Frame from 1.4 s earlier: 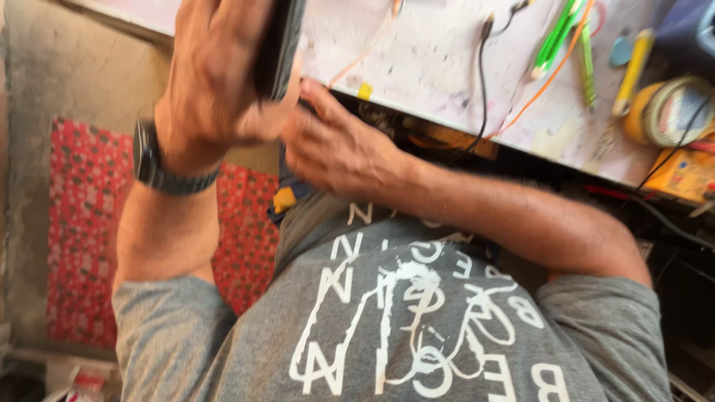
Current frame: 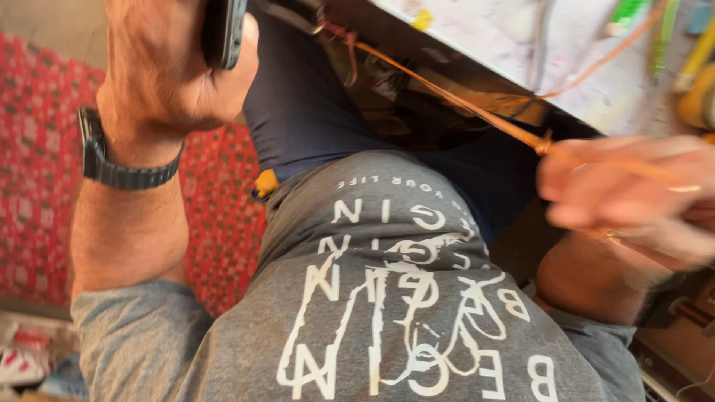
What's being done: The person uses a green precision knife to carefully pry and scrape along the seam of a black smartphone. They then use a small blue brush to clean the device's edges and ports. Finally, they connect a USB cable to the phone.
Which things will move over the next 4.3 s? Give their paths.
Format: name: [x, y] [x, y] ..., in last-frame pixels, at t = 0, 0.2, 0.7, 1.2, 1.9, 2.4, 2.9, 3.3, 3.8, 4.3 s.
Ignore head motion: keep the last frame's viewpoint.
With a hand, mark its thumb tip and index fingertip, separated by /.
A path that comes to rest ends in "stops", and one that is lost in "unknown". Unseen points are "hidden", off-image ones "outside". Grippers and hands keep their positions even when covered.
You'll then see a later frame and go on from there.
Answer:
black smartphone: [225, 27] [224, 7] outside [398, 68] [469, 90] [460, 101] [462, 104] [461, 105] [444, 106] [413, 117]
orange cord with metal ejector pins: [525, 136] [597, 133] outside outside [517, 109] [536, 88] [496, 101] [503, 101] [513, 126] [472, 121]
left hand: [224, 28]/[225, 9] [234, 31]/outside outside [385, 74]/outside [440, 100]/[555, 15] [433, 107]/[540, 41] [432, 109]/[538, 49] [421, 115]/[532, 49] [420, 115]/[517, 48] [406, 129]/[483, 59]
right hand: [638, 228]/[625, 219] outside outside outside [552, 110]/[537, 97] [547, 98]/[568, 99] [501, 113]/[542, 76] [498, 104]/[517, 97] [511, 115]/[529, 106] [474, 124]/[494, 109]

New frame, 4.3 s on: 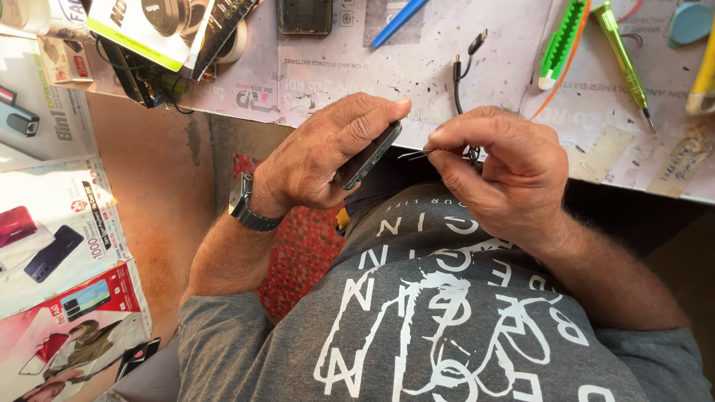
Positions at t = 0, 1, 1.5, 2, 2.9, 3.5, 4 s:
black smartphone: [369, 155] [372, 152] [371, 152] [378, 151] [382, 151] stops
orange cord with metal ejector pins: [425, 153] [400, 150] [396, 148] [401, 145] [403, 156] [404, 141] [407, 144]
left hand: [384, 165]/[403, 102] [384, 170]/[404, 99] [383, 173]/[403, 100] [383, 166]/[408, 96] [386, 170]/[415, 97] [388, 171]/[414, 101] [392, 171]/[421, 103]
right hand: [434, 155]/[439, 140] [411, 160]/[426, 137] [403, 156]/[420, 138] [415, 149]/[441, 137] [407, 161]/[447, 175] [418, 147]/[467, 139] [424, 147]/[471, 136]

